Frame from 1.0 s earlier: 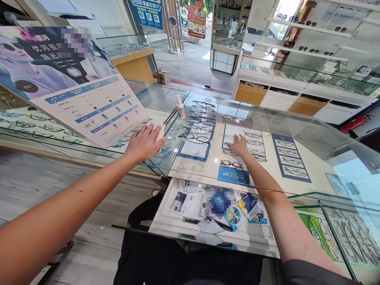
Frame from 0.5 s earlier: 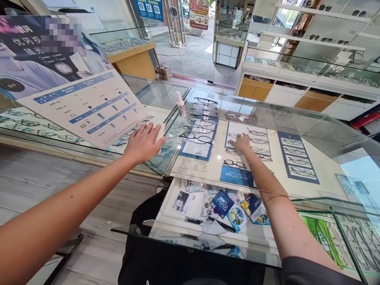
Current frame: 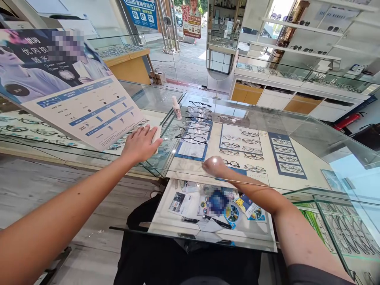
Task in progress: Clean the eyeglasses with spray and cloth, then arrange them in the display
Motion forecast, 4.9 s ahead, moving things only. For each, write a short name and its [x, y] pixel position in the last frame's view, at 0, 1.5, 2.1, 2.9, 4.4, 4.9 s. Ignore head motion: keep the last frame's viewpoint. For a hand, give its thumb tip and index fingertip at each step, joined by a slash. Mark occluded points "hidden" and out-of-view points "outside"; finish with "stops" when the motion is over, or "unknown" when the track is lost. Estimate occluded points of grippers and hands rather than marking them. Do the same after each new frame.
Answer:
light metal-frame eyeglasses: [229, 120] [225, 118] [222, 119] [202, 211] [231, 133] [230, 132]
left hand: [160, 138]/[155, 127] [187, 278]/[189, 265] [187, 268]/[187, 255] [177, 143]/[172, 133] [175, 160]/[180, 151] [174, 163]/[182, 149]
right hand: [203, 163]/[209, 169] [234, 122]/[234, 119] [225, 126]/[227, 120] [218, 243]/[204, 223] [225, 135]/[229, 133] [225, 134]/[229, 134]

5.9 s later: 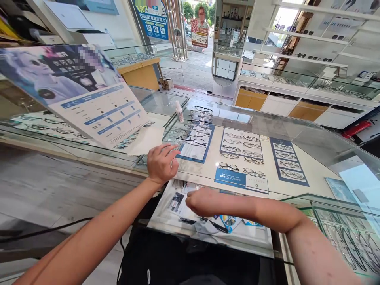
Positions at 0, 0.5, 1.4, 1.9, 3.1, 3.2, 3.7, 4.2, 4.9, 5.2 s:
black round-frame eyeglasses: [192, 141] [192, 141] [197, 136] [216, 227] [195, 153] stops
left hand: [177, 160]/[181, 153] [190, 142]/[193, 138] [189, 138]/[194, 135] [199, 223]/[211, 231] [188, 156]/[194, 153] [188, 157]/[194, 153] [189, 154]/[189, 156] [190, 154]/[190, 156] [189, 154]/[191, 155] [188, 151]/[191, 150]
right hand: [192, 208]/[193, 211] [265, 137]/[265, 136] [263, 137]/[262, 138] stops

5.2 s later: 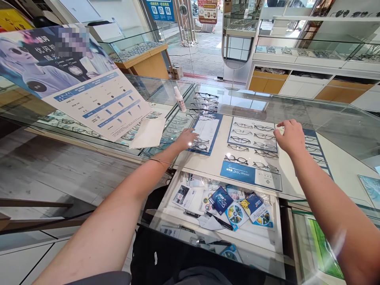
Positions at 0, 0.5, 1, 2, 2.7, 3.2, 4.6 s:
clear thin-frame eyeglasses: [201, 116] [201, 116] [201, 116] [204, 119] [212, 149] [211, 185] [202, 139]
left hand: [193, 142]/[196, 141] [194, 145]/[198, 144] [192, 144]/[198, 144] [205, 130]/[205, 133] [208, 159]/[211, 151] [209, 195]/[214, 183] [199, 137]/[200, 141]

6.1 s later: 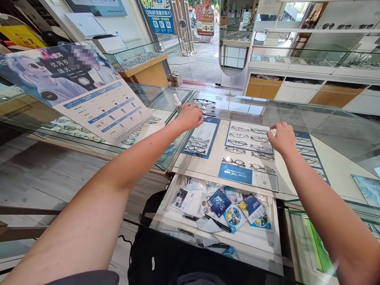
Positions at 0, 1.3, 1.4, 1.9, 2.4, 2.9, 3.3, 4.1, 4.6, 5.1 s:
dark thin-rimmed eyeglasses: [203, 116] [200, 133] [200, 134] stops
dark-rimmed eyeglasses: [205, 108] [205, 108] [205, 108] [205, 108] [205, 108] [205, 108] [205, 108] [220, 225] [211, 143] [204, 133]
left hand: [202, 119]/[203, 121] [203, 141]/[203, 135] [202, 141]/[202, 136] [199, 141]/[200, 139] [200, 148]/[200, 149] [215, 159]/[207, 165] [200, 115]/[203, 115] [207, 245]/[219, 231] [211, 152]/[213, 145] [207, 134]/[206, 133]

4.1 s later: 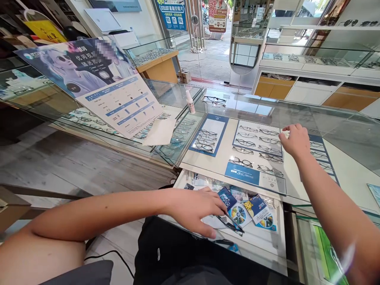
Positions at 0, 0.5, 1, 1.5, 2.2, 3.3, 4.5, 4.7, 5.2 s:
dark-rimmed eyeglasses: [229, 222] [219, 141] [211, 131] stops
black oval-frame eyeglasses: [215, 101] [215, 101] [215, 101] [215, 101] [215, 101] [215, 101] [215, 101] [216, 100] [223, 107]
left hand: [216, 241]/[227, 229] [218, 150]/[220, 143] [214, 132]/[213, 131] [207, 133]/[208, 133] [206, 133]/[208, 134] [208, 131]/[210, 132] [212, 103]/[214, 105] [212, 105]/[214, 105] unknown

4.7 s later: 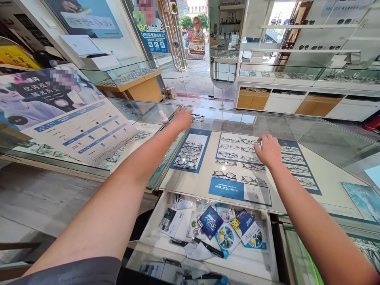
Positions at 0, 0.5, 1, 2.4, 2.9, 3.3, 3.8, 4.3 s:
black oval-frame eyeglasses: [195, 117] [201, 125] [210, 136] [198, 137] stops

